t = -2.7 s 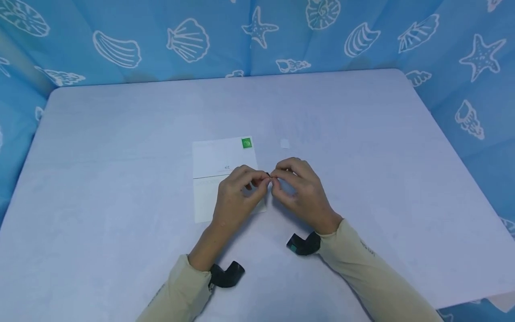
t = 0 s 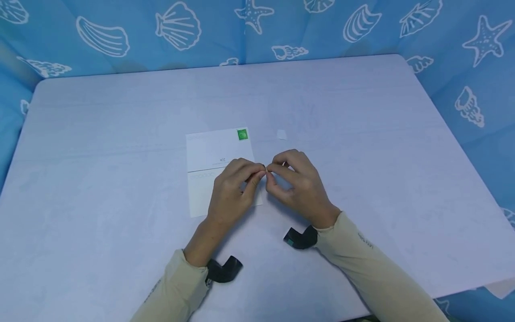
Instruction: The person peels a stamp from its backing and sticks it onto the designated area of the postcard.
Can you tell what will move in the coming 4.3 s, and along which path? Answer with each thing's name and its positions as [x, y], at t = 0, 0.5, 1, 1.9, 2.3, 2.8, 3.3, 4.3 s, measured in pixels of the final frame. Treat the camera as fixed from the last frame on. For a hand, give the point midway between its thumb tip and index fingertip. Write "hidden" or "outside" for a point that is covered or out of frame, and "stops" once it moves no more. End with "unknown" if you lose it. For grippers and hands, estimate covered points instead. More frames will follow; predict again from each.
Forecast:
white stamp backing paper: [266, 170] [264, 167] [265, 168] [284, 154] [286, 154] [290, 153] [287, 156] hidden
right hand: [273, 172] [271, 170] [272, 168] [291, 156] [296, 155] [300, 154] [288, 158] [275, 167]

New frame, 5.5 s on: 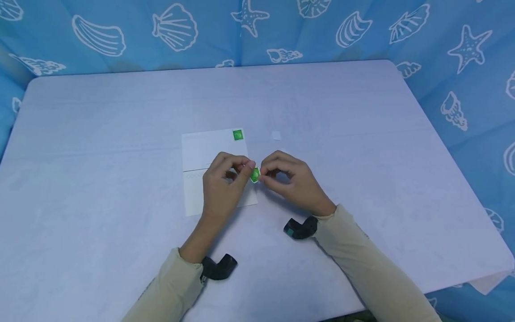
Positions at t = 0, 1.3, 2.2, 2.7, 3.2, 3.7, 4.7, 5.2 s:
green postage stamp: [255, 175] [261, 168] [261, 167] [259, 169] [257, 169] [257, 169] [248, 164] [243, 167]
left hand: [257, 165] [259, 170] [244, 163] [208, 157] [192, 162] [183, 175] [194, 193] [193, 192]
right hand: [264, 178] [272, 161] [270, 167] [268, 168] [266, 168] [265, 168] [257, 162] [251, 165]

